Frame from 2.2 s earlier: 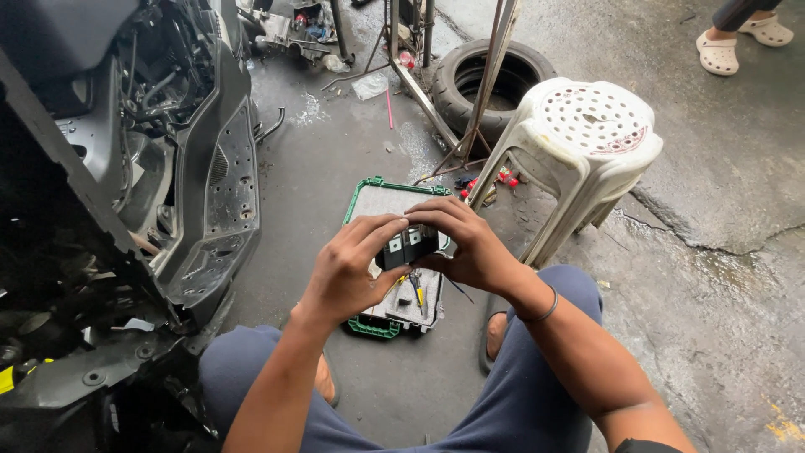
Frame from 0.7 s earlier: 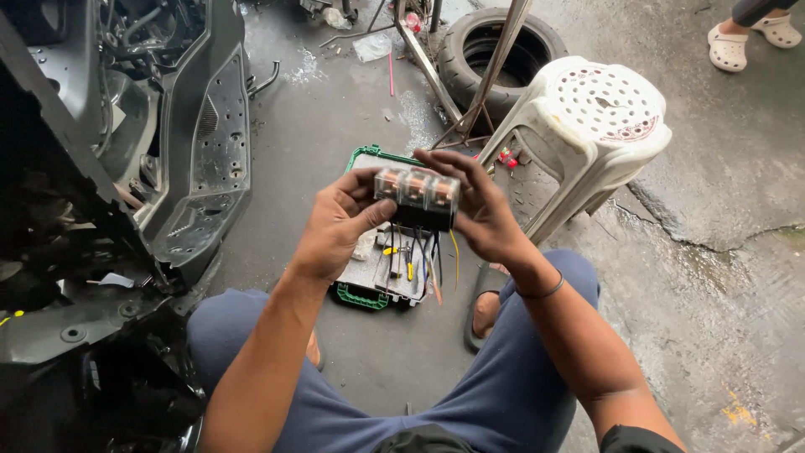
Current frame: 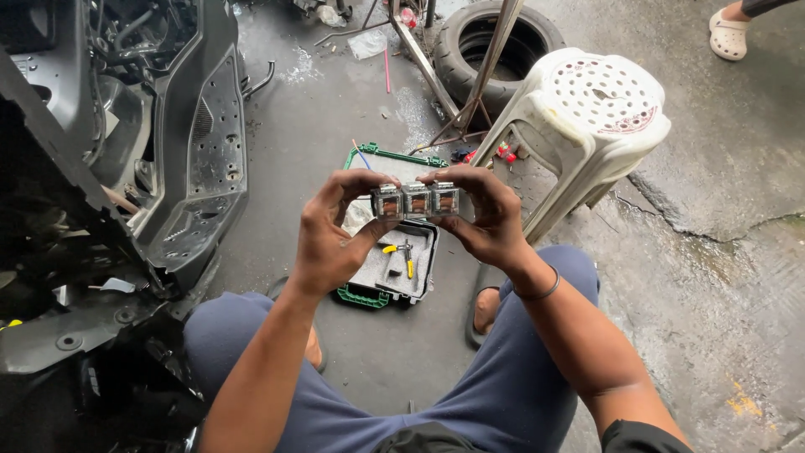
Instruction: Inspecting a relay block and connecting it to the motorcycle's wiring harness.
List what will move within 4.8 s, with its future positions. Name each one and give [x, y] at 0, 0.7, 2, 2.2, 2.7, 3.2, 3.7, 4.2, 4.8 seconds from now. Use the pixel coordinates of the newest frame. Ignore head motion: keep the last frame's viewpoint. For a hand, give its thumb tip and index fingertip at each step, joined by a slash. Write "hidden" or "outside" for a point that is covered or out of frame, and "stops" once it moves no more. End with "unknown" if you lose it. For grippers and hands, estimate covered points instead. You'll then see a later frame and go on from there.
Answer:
triple relay block with colored wires: [416, 201] [417, 208] [406, 224] [406, 229] [402, 231] [398, 222] [395, 223] [401, 220] [434, 190]
left hand: [399, 222]/[385, 182] [400, 224]/[396, 186] [380, 221]/[385, 205] [397, 224]/[399, 203] [396, 222]/[397, 208] [392, 221]/[394, 204] [384, 226]/[390, 204] [375, 225]/[386, 202] [334, 180]/[338, 153]
right hand: [428, 217]/[436, 175] [421, 221]/[432, 183] [417, 230]/[428, 210] [409, 230]/[420, 214] [404, 233]/[417, 213] [401, 233]/[416, 206] [400, 225]/[412, 199] [408, 228]/[421, 197] [445, 183]/[433, 174]

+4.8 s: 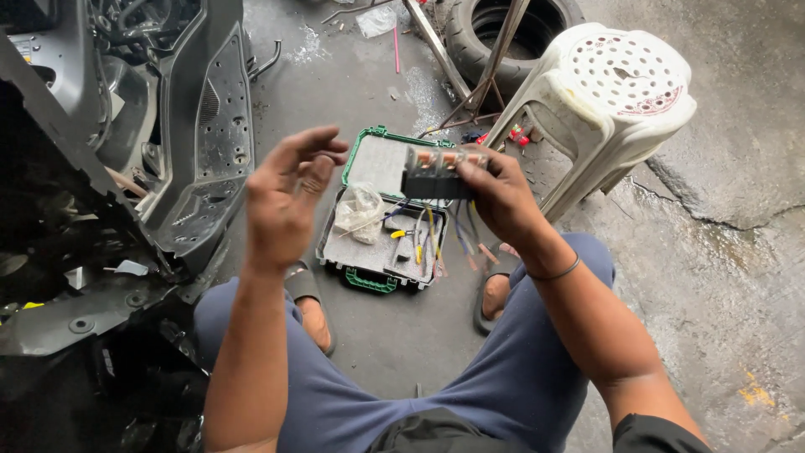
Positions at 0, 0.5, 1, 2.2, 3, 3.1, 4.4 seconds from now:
triple relay block with colored wires: [441, 174] [441, 162] [421, 193] [478, 172] [465, 166] [469, 161] outside
left hand: [338, 163]/[342, 135] [383, 191]/[379, 164] [409, 208]/[414, 203] [419, 212]/[422, 217] [444, 216]/[451, 210] [442, 212]/[450, 207] outside
right hand: [453, 166]/[440, 157] [462, 156]/[443, 170] [434, 185]/[410, 194] [511, 175]/[455, 141] [487, 165]/[455, 120] [491, 166]/[464, 120] outside

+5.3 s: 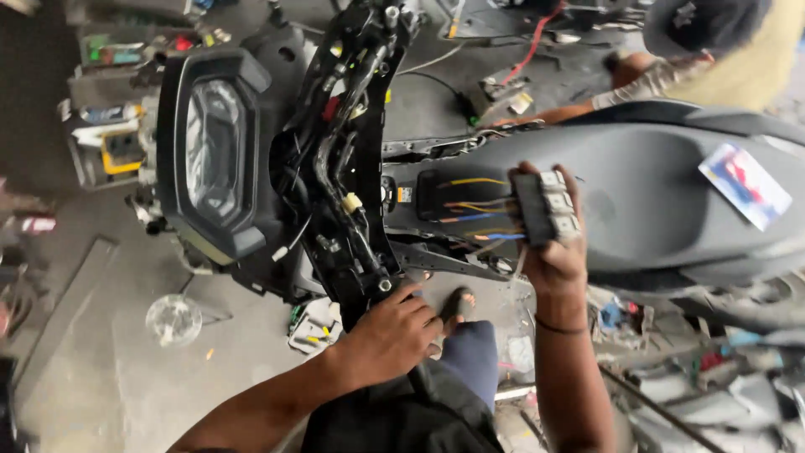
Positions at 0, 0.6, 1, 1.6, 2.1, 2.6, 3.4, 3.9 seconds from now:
triple relay block with colored wires: [543, 208] [498, 240] [468, 207] [475, 179] [458, 153] [379, 156] [397, 126] [388, 152]
left hand: [441, 347]/[433, 332] [508, 286]/[445, 193] [468, 263]/[431, 193] [453, 234]/[439, 202] [456, 185]/[437, 182] [354, 193]/[343, 169] [326, 128]/[317, 107] [324, 157]/[329, 169]
right hand: [542, 255]/[555, 170] [498, 304]/[501, 198] [470, 263]/[474, 152] [473, 236]/[476, 136] [463, 206]/[450, 116] [372, 185]/[382, 108] [389, 167]/[401, 86] [383, 189]/[385, 115]

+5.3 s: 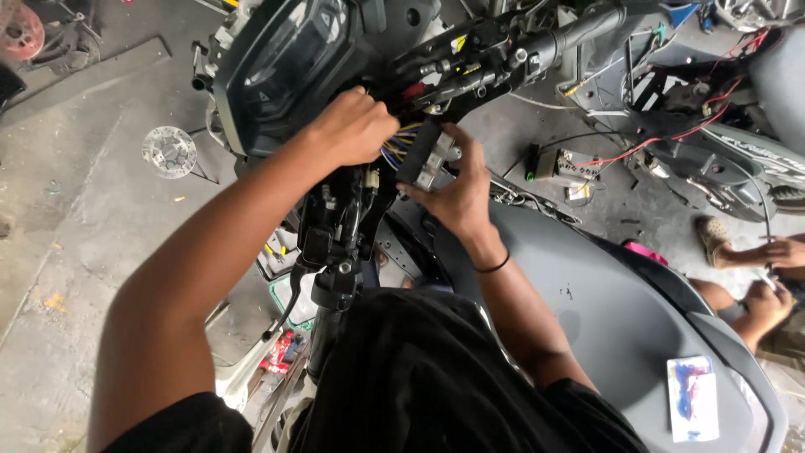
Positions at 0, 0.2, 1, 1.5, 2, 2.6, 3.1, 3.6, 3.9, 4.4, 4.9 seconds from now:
triple relay block with colored wires: [428, 156] [421, 162] [418, 159] [430, 162] [427, 162] [416, 164] [413, 162] [403, 161] [415, 161] [411, 160] [434, 174]
left hand: [377, 136]/[380, 136] [380, 133]/[371, 140] [373, 166]/[379, 145] [383, 152]/[392, 135] [397, 162]/[386, 142] [384, 137]/[371, 146] [391, 135]/[373, 152] [399, 135]/[377, 157] [392, 133]/[370, 151] [384, 133]/[373, 148] [393, 152]/[400, 110]
right hand: [402, 182]/[454, 120] [398, 186]/[443, 128] [398, 189]/[432, 128] [399, 187]/[439, 121] [399, 192]/[429, 124] [405, 196]/[426, 130] [401, 196]/[430, 137] [398, 189]/[424, 138] [395, 191]/[434, 133] [390, 181]/[434, 128] [418, 197]/[460, 146]

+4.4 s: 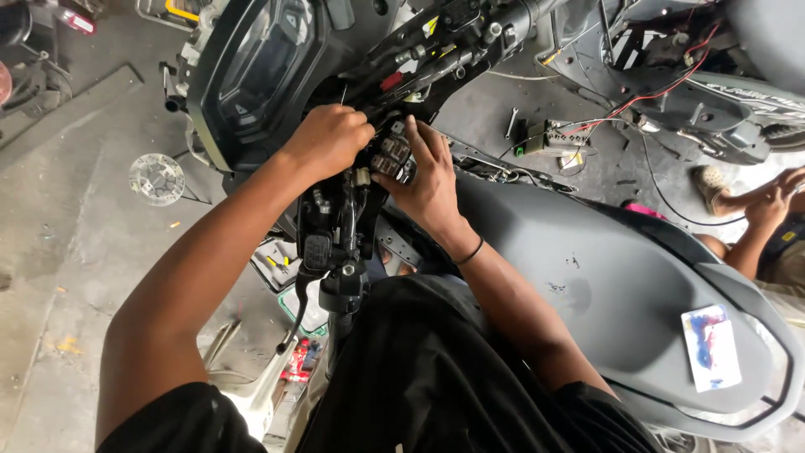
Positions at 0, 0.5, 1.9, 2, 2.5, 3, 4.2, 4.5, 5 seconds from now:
triple relay block with colored wires: [392, 150] [417, 161] [427, 159] [417, 159] [394, 156] [389, 155] [405, 154] [404, 159] [398, 158]
left hand: [362, 127]/[353, 143] [373, 145]/[374, 101] [318, 98]/[362, 84] [347, 125]/[379, 109] [352, 140]/[354, 135] [360, 141]/[359, 142] [378, 184]/[414, 132] stops
right hand: [375, 174]/[410, 114] [404, 187]/[439, 129] [408, 189]/[441, 129] [397, 183]/[432, 124] [383, 183]/[411, 122] [379, 184]/[406, 121] [373, 187]/[435, 113] [377, 187]/[442, 121] [394, 178]/[413, 146]

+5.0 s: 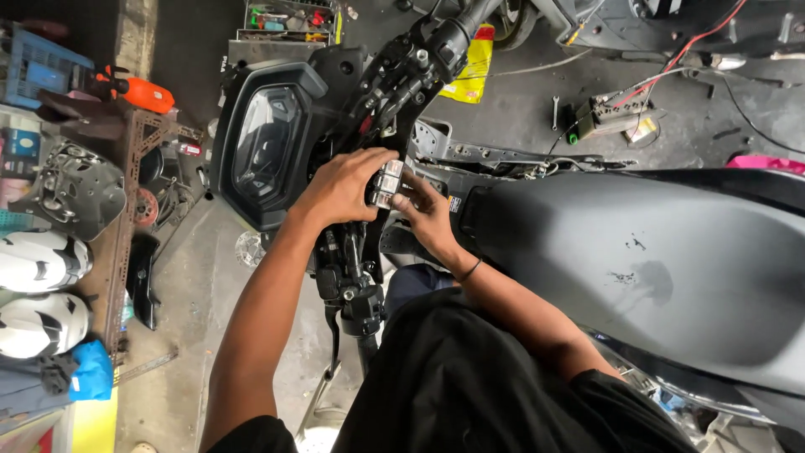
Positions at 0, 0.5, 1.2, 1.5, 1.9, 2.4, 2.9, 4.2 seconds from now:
right hand: [390, 202]/[404, 170] [385, 190]/[399, 172] [388, 183]/[400, 172] stops

